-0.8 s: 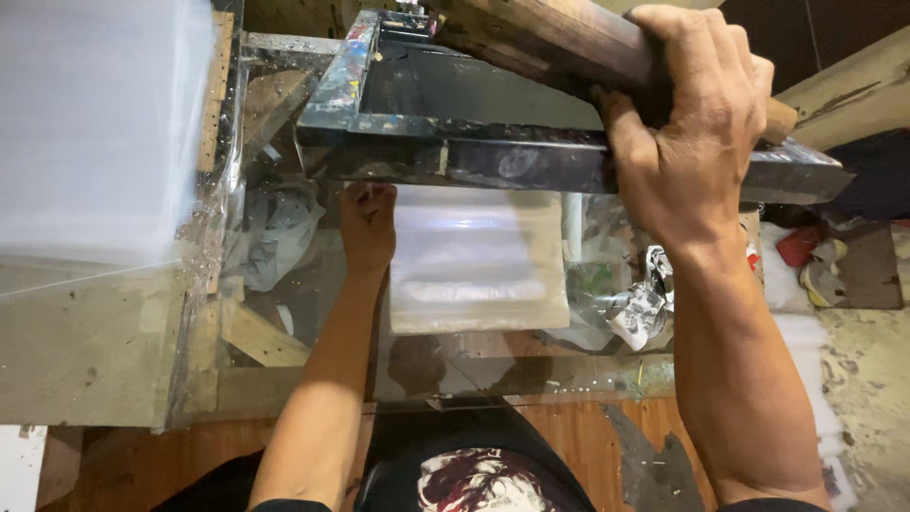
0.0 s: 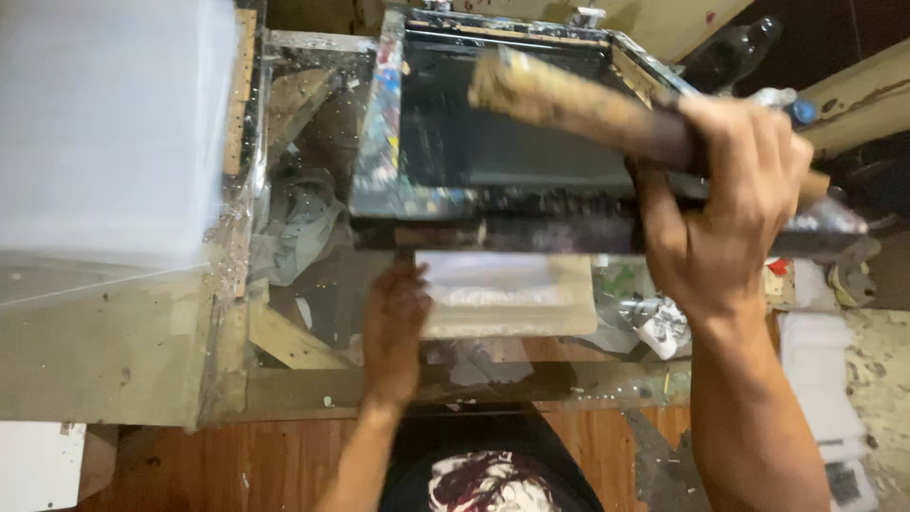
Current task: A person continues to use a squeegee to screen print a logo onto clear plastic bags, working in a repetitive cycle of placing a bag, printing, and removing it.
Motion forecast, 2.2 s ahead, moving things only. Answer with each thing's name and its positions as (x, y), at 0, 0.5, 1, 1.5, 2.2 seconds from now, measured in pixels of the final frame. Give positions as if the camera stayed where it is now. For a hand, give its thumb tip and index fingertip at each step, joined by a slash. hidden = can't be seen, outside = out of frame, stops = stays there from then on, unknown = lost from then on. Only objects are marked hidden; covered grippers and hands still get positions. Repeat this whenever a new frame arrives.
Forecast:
wooden squeegee: (640, 128) (594, 231) (539, 273) (526, 184) (562, 178)
paint-splattered screen printing frame: (555, 128) (515, 172) (502, 183) (496, 172) (501, 162)
left hand: (426, 305)/(411, 272) (453, 366)/(436, 371) (449, 363)/(439, 360) (451, 365)/(427, 399) (470, 394)/(430, 388)
right hand: (643, 164)/(674, 124) (605, 262)/(608, 221) (542, 301)/(531, 261) (530, 211)/(521, 170) (582, 192)/(574, 162)

